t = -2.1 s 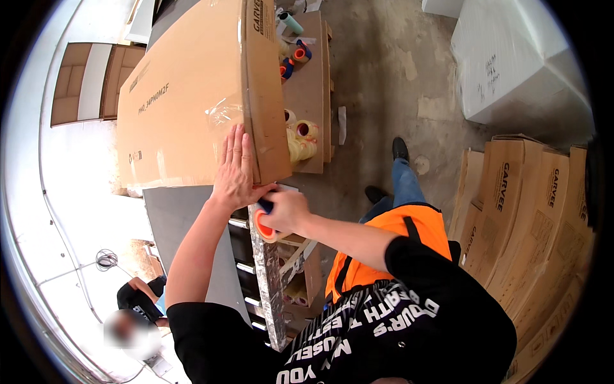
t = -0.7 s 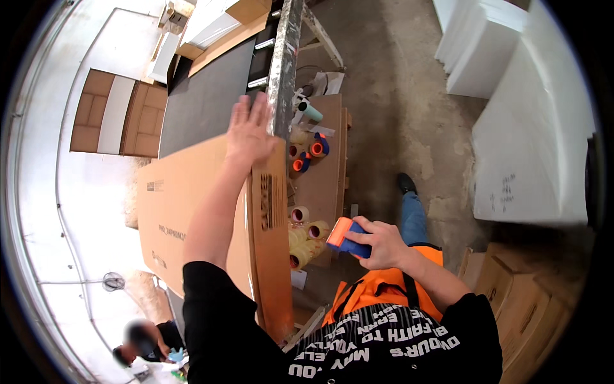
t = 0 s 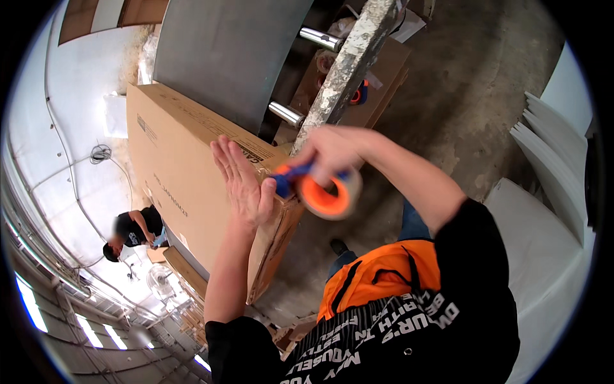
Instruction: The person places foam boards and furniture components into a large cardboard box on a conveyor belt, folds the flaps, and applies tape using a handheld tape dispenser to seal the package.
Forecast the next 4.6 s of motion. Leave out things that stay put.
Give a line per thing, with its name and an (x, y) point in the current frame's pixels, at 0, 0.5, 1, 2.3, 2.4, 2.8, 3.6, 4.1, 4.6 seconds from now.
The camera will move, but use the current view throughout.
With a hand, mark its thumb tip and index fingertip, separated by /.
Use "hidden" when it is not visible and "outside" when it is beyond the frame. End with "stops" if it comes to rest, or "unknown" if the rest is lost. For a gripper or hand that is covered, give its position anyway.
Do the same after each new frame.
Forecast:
large Garvee cardboard box: (201, 182) (194, 179) (200, 180) (193, 215) (189, 216) (180, 240) (168, 214) (179, 220) (171, 233)
blue and orange tape dispenser: (317, 187) (344, 177) (316, 228) (242, 313) (236, 317) (208, 286) (177, 268) stops
left hand: (277, 172)/(248, 141) (278, 187)/(276, 180) (279, 190)/(282, 194) (215, 277)/(210, 270) (195, 264)/(191, 264) (198, 293)/(196, 292) (223, 276)/(224, 274) (189, 258)/(192, 257) (224, 258)/(211, 257)
right hand: (326, 185)/(297, 175) (359, 189)/(330, 175) (333, 249)/(321, 234) (281, 294)/(268, 270) (256, 303)/(247, 287) (216, 274)/(207, 267) (179, 114)/(193, 82) (243, 209)/(250, 192) (175, 150)/(161, 130)

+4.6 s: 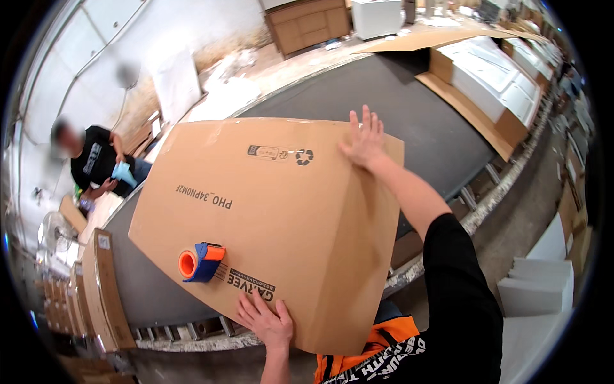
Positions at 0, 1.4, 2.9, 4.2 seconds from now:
large Garvee cardboard box: (259, 216) (316, 279) (264, 272) (203, 321)
left hand: (276, 306)/(253, 294) (288, 346)/(291, 322) (305, 337)/(309, 303) (194, 356)/(187, 326)
right hand: (342, 146)/(357, 117) (365, 329)/(368, 309) (354, 309)/(358, 278) (327, 323)/(315, 278)

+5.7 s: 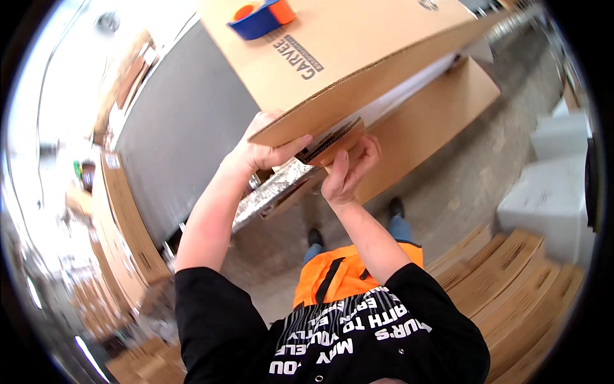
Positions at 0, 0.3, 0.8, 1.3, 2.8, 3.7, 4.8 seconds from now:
large Garvee cardboard box: (345, 48) (331, 67) (356, 58) (353, 44) (337, 54) (316, 64) (309, 37)
blue and orange tape dispenser: (261, 17) (261, 17) (261, 17) (261, 17) (261, 17) (255, 41) (430, 8)
left hand: (307, 141)/(304, 133) (313, 135)/(316, 125) (307, 160)/(329, 137) (284, 161)/(319, 144) (351, 139)/(357, 79) (427, 79)/(414, 50) (366, 120)/(372, 72)
right hand: (336, 152)/(357, 138) (355, 153)/(377, 144) (347, 121)/(366, 118) (440, 147)/(466, 146) (433, 110)/(470, 92) (267, 43)/(247, 33) (440, 2)/outside

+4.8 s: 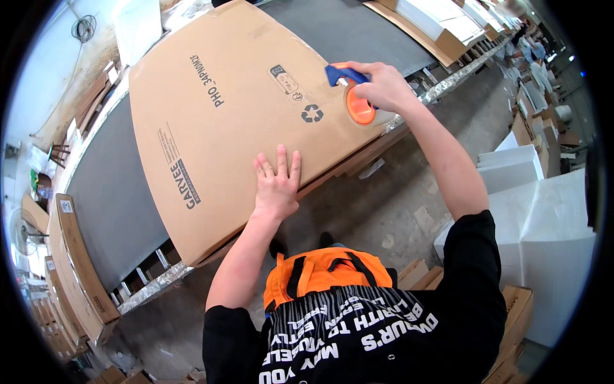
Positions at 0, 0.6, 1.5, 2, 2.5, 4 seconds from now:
large Garvee cardboard box: (245, 120) (207, 141) (183, 166) (195, 170) (165, 175) (216, 134)
blue and orange tape dispenser: (353, 94) (351, 195) (261, 155) (187, 176) (149, 218) (329, 239)
left hand: (287, 192)/(294, 153) (304, 194)/(300, 152) (250, 231)/(252, 204) (211, 258)/(207, 226) (205, 259)/(181, 232) (185, 280)/(162, 253)
right hand: (361, 92)/(353, 70) (356, 193)/(355, 183) (274, 155)/(281, 126) (202, 175)/(212, 149) (176, 215)/(173, 192) (328, 248)/(324, 221)

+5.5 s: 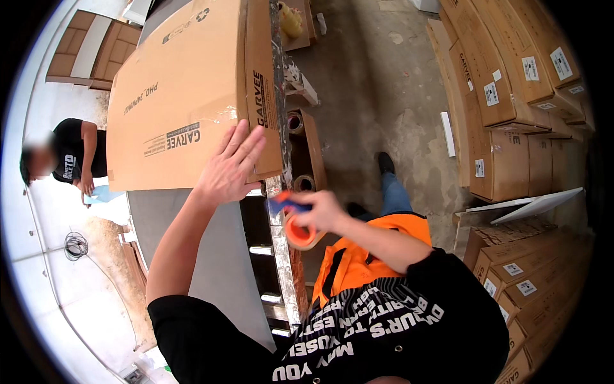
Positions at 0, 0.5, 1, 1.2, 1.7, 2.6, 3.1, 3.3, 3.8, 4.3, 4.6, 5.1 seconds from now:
large Garvee cardboard box: (187, 106) (201, 99) (200, 93) (197, 94) (193, 78) (181, 25) (178, 13) (169, 27) (168, 42) hidden hidden hidden
blue and orange tape dispenser: (297, 220) (255, 219) (292, 179) (261, 226) (362, 121) (308, 10) (243, 3) (296, 16) (320, 15) outside outside outside
left hand: (262, 184)/(266, 140) (261, 186)/(270, 154) (261, 189)/(274, 151) (262, 198)/(274, 176) (266, 63)/(264, 43) (246, 9)/(246, 14) (246, 6)/(228, 1) (246, 15)/(247, 16) (237, 37)/(237, 45) outside outside outside
right hand: (292, 214)/(284, 192) (253, 219)/(251, 204) (299, 183)/(295, 159) (260, 229)/(263, 213) (368, 130)/(353, 111) (297, 4)/(281, 14) (250, 0)/(238, 11) (291, 14)/(274, 27) (333, 15)/(320, 19) outside outside outside

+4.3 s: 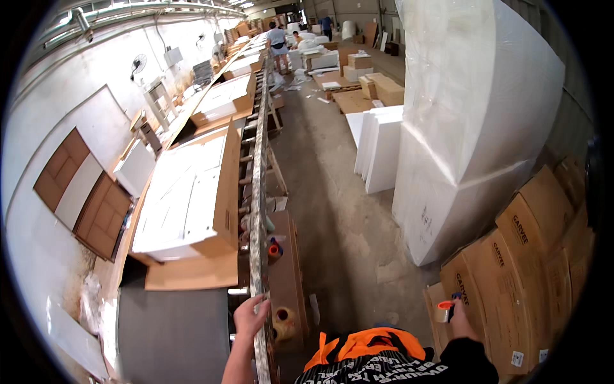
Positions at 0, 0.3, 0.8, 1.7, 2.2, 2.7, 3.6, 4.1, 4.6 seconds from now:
blue and orange tape dispenser: (448, 308) (410, 257) (311, 158) (222, 146) (227, 133) stops
bunch of white foam boards: (372, 144) (372, 144) (372, 144) (372, 144) (395, 134) (404, 134) (381, 72) (322, 58) (245, 69)
left hand: (271, 304)/(265, 298) (370, 249)/(374, 224) (312, 178)/(310, 172) (226, 149)/(218, 148) (252, 154)/(246, 145) (281, 129)/(268, 128) (345, 100)/(346, 111) (310, 65)/(312, 65) (267, 65)/(259, 68)
right hand: (451, 301)/(451, 299) (416, 253)/(416, 250) (320, 165)/(328, 162) (394, 137)/(407, 136) (385, 128)/(400, 127) (388, 130)/(403, 130) (391, 72)/(404, 74) (355, 70)/(362, 75) (302, 64)/(307, 64)

